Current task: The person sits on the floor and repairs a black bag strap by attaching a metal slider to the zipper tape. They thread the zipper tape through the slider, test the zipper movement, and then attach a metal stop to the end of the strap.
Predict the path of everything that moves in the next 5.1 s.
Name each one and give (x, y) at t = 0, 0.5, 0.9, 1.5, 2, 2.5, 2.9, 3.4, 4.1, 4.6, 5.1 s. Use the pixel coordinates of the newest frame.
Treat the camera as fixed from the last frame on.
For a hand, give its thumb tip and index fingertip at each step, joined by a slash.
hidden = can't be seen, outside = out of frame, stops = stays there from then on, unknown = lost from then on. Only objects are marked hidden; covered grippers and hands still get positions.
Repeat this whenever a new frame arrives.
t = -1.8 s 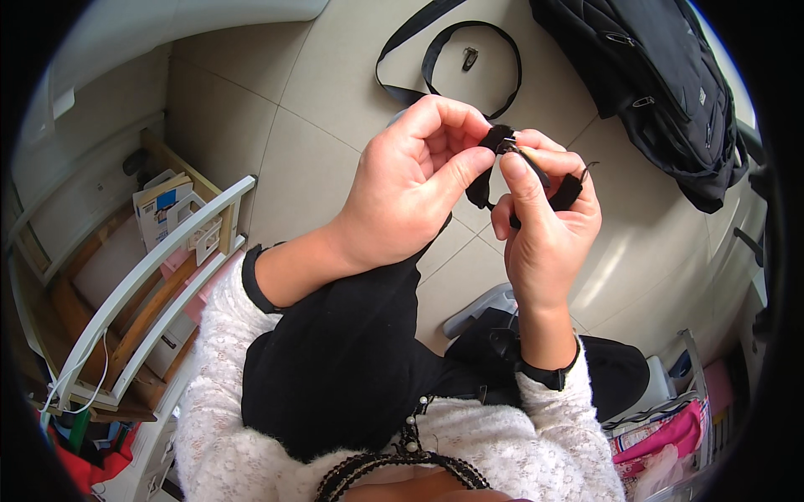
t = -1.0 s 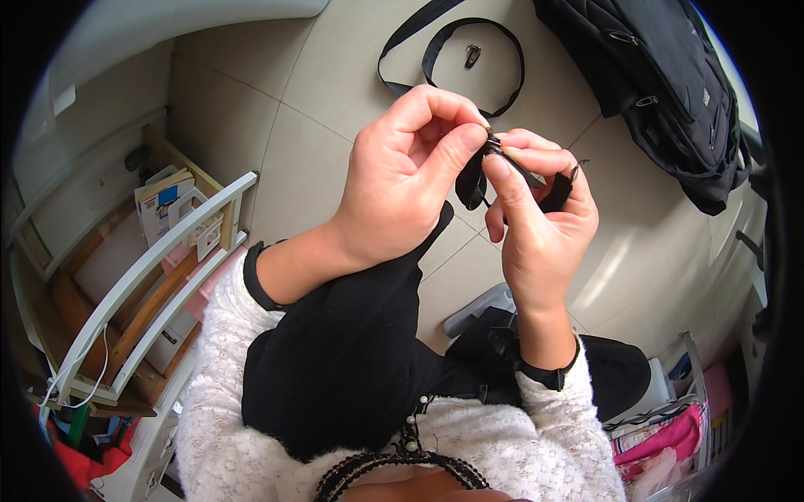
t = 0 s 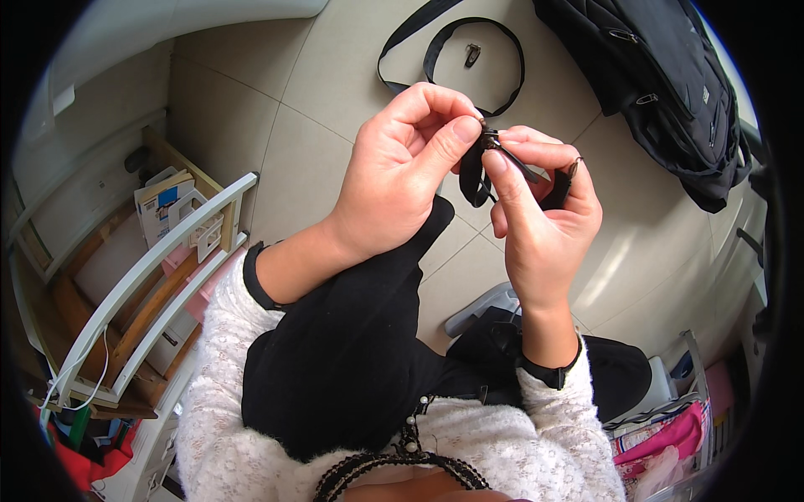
black zipper tape: (472, 181) (470, 182) (467, 170) (475, 194) (481, 201) (495, 202) (501, 220) (532, 202) (499, 190) (539, 168) (536, 160)
metal zipper slider with black pull tab: (505, 151) (503, 131) (472, 98) (471, 132) (475, 144) (497, 153) (500, 168) (505, 167) (512, 148) (522, 158) (518, 155)
left hand: (472, 125)/(478, 117) (469, 130)/(494, 116) (464, 121)/(493, 102) (471, 161)/(494, 134) (472, 178)/(495, 147) (493, 180)/(515, 161) (492, 187)/(517, 175) (495, 183)/(513, 169) (498, 175)/(516, 132) (486, 182)/(500, 165) (504, 167)/(518, 144)
right hand: (489, 163)/(508, 150) (571, 161)/(523, 139) (467, 241)/(465, 201) (551, 185)/(545, 153) (516, 196)/(528, 172) (517, 200)/(533, 188) (520, 206)/(536, 191) (526, 207)/(539, 191) (524, 189)/(536, 169) (527, 181)/(538, 161) (524, 176)/(534, 157)

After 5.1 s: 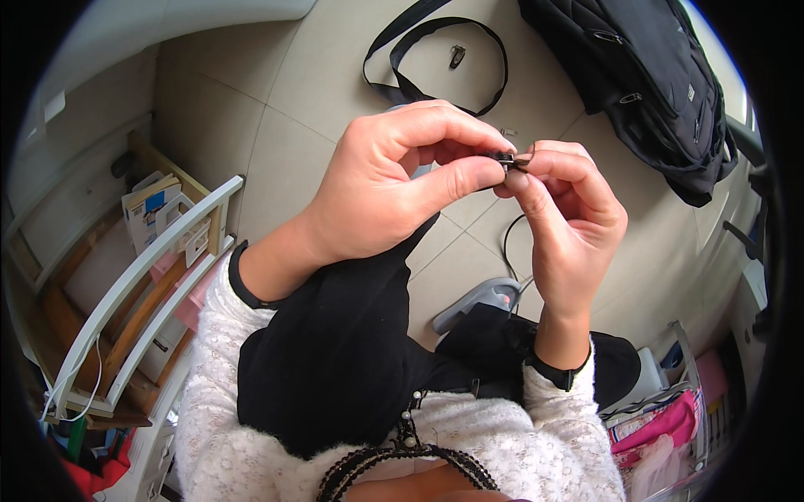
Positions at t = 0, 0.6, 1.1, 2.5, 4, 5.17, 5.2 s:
black zipper tape: (520, 163) (511, 156) (500, 156) (503, 184) (462, 200) (512, 213) (511, 215)
metal zipper slider with black pull tab: (502, 159) (498, 153) (487, 151) (471, 184) (457, 171) (493, 200) (492, 197)
left hand: (489, 171)/(503, 149) (480, 162)/(498, 145) (477, 166)/(496, 145) (479, 206)/(480, 173) (452, 135)/(472, 146) (484, 219)/(495, 189) (484, 218)/(495, 188)
right hand: (508, 178)/(518, 160) (510, 167)/(515, 155) (504, 168)/(506, 159) (496, 193)/(512, 177) (477, 180)/(478, 177) (496, 212)/(513, 203) (495, 212)/(512, 203)

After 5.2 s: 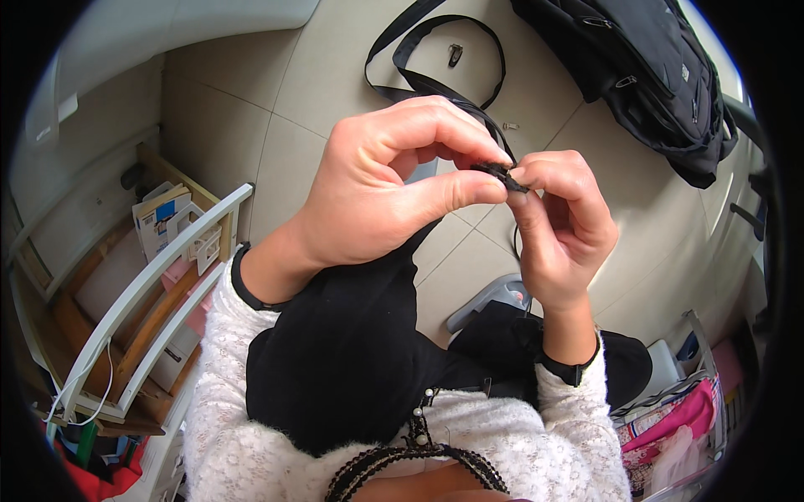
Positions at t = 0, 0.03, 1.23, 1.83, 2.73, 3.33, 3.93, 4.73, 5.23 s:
black zipper tape: (515, 184) (514, 186) (506, 140) (501, 153) (475, 126) (471, 134) (469, 167) (475, 161) (484, 164)
metal zipper slider with black pull tab: (495, 171) (494, 168) (485, 168) (473, 158) (468, 155) (473, 160) (452, 162) (454, 155) (467, 136)
left hand: (489, 191)/(496, 160) (488, 189)/(496, 159) (488, 187)/(493, 158) (484, 170)/(493, 139) (478, 170)/(478, 149) (466, 170)/(470, 158) (455, 178)/(457, 163) (465, 173)/(461, 157) (470, 152)/(485, 132)
right hand: (500, 187)/(516, 176) (499, 187)/(514, 176) (502, 175)/(514, 162) (505, 162)/(507, 148) (499, 159)/(500, 151) (489, 163)/(492, 159) (477, 163)/(473, 157) (492, 150)/(485, 149) (516, 142)/(494, 138)

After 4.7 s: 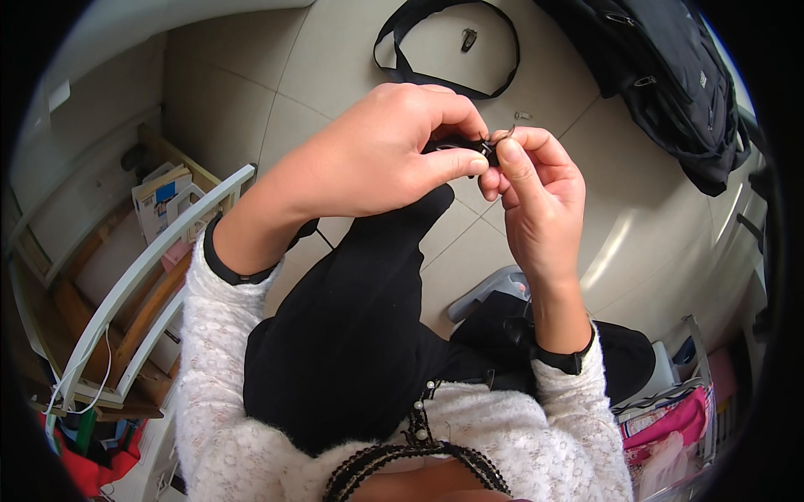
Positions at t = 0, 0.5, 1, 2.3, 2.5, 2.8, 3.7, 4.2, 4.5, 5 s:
black zipper tape: (490, 153) (500, 158) (500, 171) (464, 152) (469, 158) (468, 164) (466, 174) (465, 175) (468, 176) (472, 172)
metal zipper slider with black pull tab: (467, 146) (483, 127) (489, 130) (480, 135) (480, 130) (482, 131) (477, 142) (480, 148) (481, 148) (462, 137)
left hand: (478, 166)/(474, 148) (486, 144)/(502, 124) (494, 152)/(505, 131) (464, 106)/(477, 106) (460, 109)/(477, 109) (459, 120)/(479, 113) (462, 141)/(478, 131) (471, 142)/(487, 133) (471, 147)/(482, 133) (483, 152)/(485, 135)
right hand: (508, 143)/(501, 141) (537, 137)/(511, 130) (516, 148)/(509, 153) (488, 144)/(493, 141) (489, 141)/(488, 140) (485, 149)/(492, 151) (484, 160)/(484, 156) (492, 161)/(486, 156) (488, 161)/(485, 162) (495, 157)/(501, 147)

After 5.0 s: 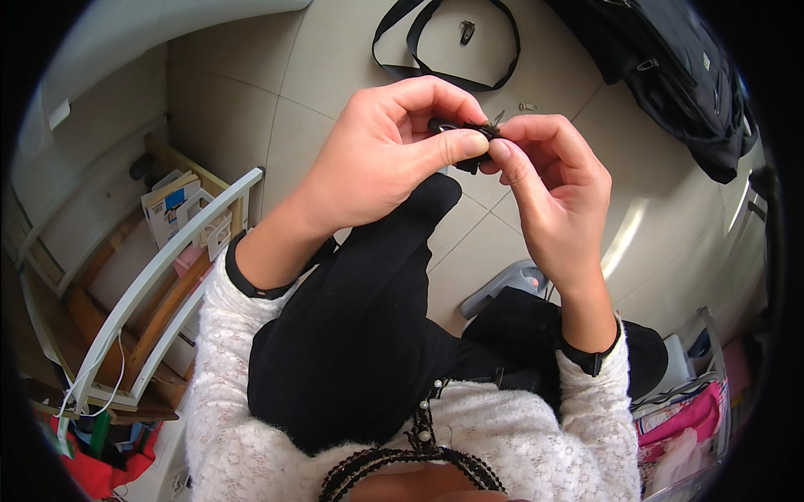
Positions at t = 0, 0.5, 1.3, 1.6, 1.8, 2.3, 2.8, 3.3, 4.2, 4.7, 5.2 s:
black zipper tape: (470, 163) (484, 146) (481, 147) (486, 150) (494, 150) (497, 139) (500, 150) (490, 148) (486, 181) (479, 220) (476, 216)
metal zipper slider with black pull tab: (457, 128) (449, 148) (448, 148) (458, 155) (467, 152) (463, 142) (475, 152) (467, 148) (477, 179) (469, 193) (467, 183)
left hand: (480, 142)/(481, 124) (462, 164)/(463, 138) (474, 157)/(466, 131) (481, 165)/(474, 135) (479, 170)/(481, 135) (467, 157)/(485, 125) (454, 159)/(480, 135) (462, 158)/(468, 143) (458, 184)/(461, 176) (461, 219)/(467, 198) (469, 212)/(478, 192)
right hand: (493, 147)/(499, 136) (489, 149)/(491, 147) (490, 154)/(494, 144) (497, 149)/(504, 149) (500, 144)/(503, 145) (505, 147)/(512, 138) (504, 151)/(503, 147) (499, 154)/(501, 140) (495, 181)/(503, 179) (499, 196)/(495, 204) (500, 198)/(500, 197)

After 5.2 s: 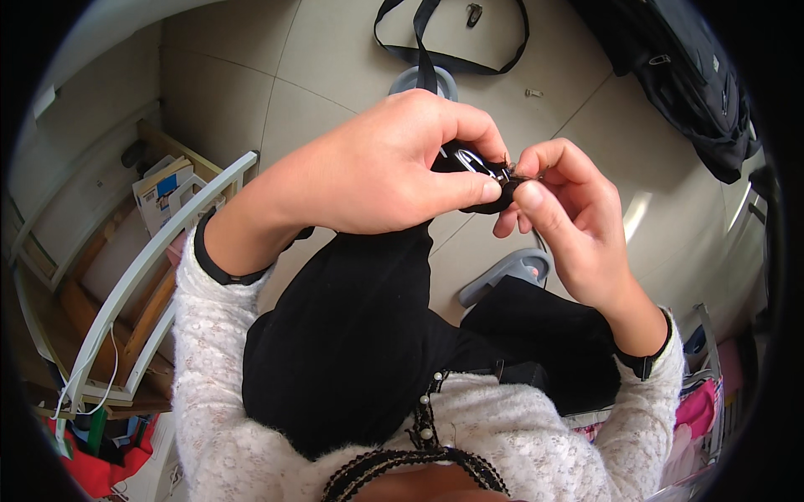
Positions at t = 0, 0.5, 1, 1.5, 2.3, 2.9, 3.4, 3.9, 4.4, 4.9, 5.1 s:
black zipper tape: (490, 202) (498, 196) (494, 207) (504, 172) (503, 135) (493, 157) (481, 182) (484, 148) (484, 139) (494, 133) (484, 118)
metal zipper slider with black pull tab: (481, 166) (479, 181) (483, 197) (501, 145) (521, 83) (509, 117) (497, 151) (497, 164) (508, 198) (518, 194) (515, 143)
left hand: (483, 198)/(492, 176) (470, 199)/(483, 176) (464, 209)/(466, 196) (498, 188)/(520, 105) (481, 162)/(484, 125) (460, 154)/(482, 133) (445, 171)/(456, 159) (448, 173)/(446, 160) (442, 182)/(458, 169) (446, 190)/(471, 175) (452, 172)/(466, 152)
right hand: (517, 183)/(515, 182) (508, 195)/(513, 193) (504, 207)/(508, 205) (551, 169)/(539, 160) (559, 141)/(543, 114) (527, 171)/(515, 151) (533, 164)/(500, 157) (487, 189)/(488, 166) (498, 204)/(499, 173) (513, 205)/(510, 177) (528, 170)/(511, 149)

